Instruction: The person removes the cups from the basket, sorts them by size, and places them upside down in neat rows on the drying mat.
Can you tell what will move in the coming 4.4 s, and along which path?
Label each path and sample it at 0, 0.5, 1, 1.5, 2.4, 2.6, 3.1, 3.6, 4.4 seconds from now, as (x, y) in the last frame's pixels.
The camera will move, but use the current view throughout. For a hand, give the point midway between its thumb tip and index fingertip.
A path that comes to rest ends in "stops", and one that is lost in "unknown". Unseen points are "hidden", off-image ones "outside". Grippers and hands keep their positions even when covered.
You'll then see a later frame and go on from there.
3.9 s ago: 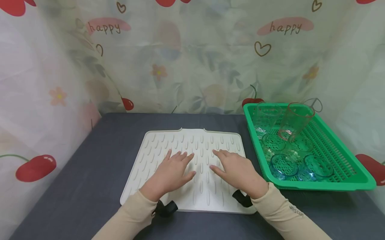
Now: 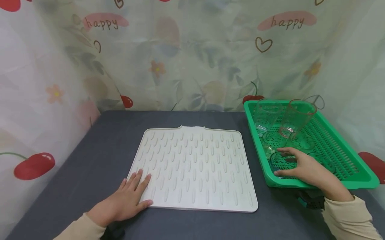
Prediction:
small blue transparent cup: (281, 165) (281, 165) (283, 160) (283, 139) (213, 160) (210, 162) (209, 165) (210, 164) (209, 161)
left hand: (154, 185) (154, 186) (151, 184) (149, 146) (203, 155) (204, 158) (205, 162) (206, 162) (204, 158)
right hand: (271, 159) (271, 160) (275, 153) (279, 134) (212, 156) (210, 159) (208, 163) (210, 162) (209, 165)

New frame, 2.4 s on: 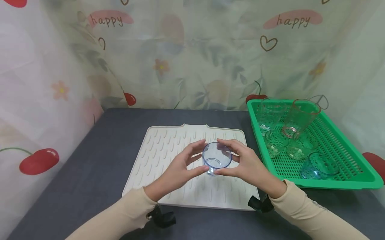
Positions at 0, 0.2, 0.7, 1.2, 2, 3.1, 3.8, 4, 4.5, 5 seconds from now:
small blue transparent cup: (217, 158) (214, 160) (212, 163) (214, 162) (213, 159) (218, 153) (217, 135) (210, 127) (185, 127) (175, 133)
left hand: (207, 153) (207, 156) (208, 161) (210, 160) (208, 156) (204, 154) (179, 150) (171, 160) (162, 175) (161, 181)
right hand: (215, 155) (213, 158) (212, 161) (214, 160) (212, 163) (225, 152) (225, 129) (216, 121) (185, 122) (173, 127)

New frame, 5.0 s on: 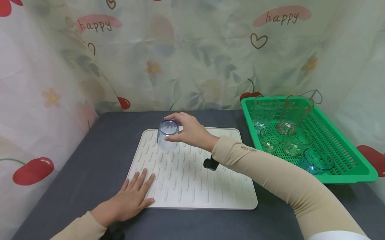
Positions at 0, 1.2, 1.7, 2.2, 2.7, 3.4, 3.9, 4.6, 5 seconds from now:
small blue transparent cup: (168, 135) (161, 138) stops
right hand: (167, 129) (159, 130) (160, 131) (160, 131) (159, 131) (167, 115) (213, 101) (308, 114) (326, 137)

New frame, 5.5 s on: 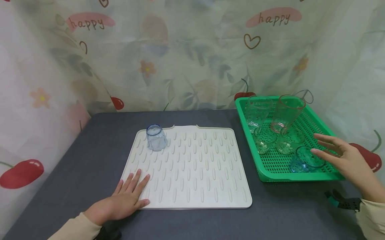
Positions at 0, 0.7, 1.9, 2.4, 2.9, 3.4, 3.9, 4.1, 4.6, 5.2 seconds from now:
small blue transparent cup: (307, 160) (305, 160) (308, 149) (287, 142) (235, 153) (208, 172) (201, 171) (200, 170) (200, 168) (200, 167)
left hand: (153, 185) (153, 185) (149, 180) (147, 151) (176, 153) (199, 168) (198, 169) (197, 169) (196, 166) (195, 164)
right hand: (308, 141) (296, 153) (297, 143) (280, 139) (232, 152) (207, 169) (201, 169) (201, 167) (201, 169) (201, 170)

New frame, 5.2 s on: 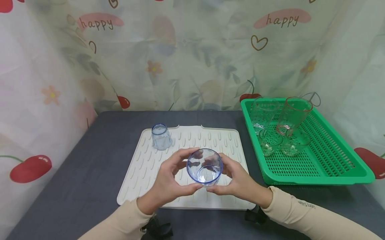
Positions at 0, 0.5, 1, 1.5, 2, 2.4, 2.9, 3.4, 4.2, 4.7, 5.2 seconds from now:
small blue transparent cup: (205, 167) (203, 164) (209, 163) (218, 152) (201, 125) (191, 123) (187, 125) (183, 131) (182, 136) stops
left hand: (200, 165) (196, 162) (196, 163) (178, 158) (164, 160) (164, 173) (159, 177) unknown
right hand: (206, 171) (209, 169) (217, 159) (226, 144) (206, 119) (193, 116) (186, 119) (182, 125) (179, 129) stops

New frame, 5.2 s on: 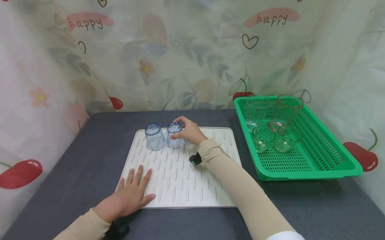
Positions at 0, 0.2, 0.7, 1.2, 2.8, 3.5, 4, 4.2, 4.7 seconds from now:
right hand: (173, 130) (173, 130) (172, 129) (173, 121) (257, 116) (257, 122) (256, 127) (255, 131) (255, 137)

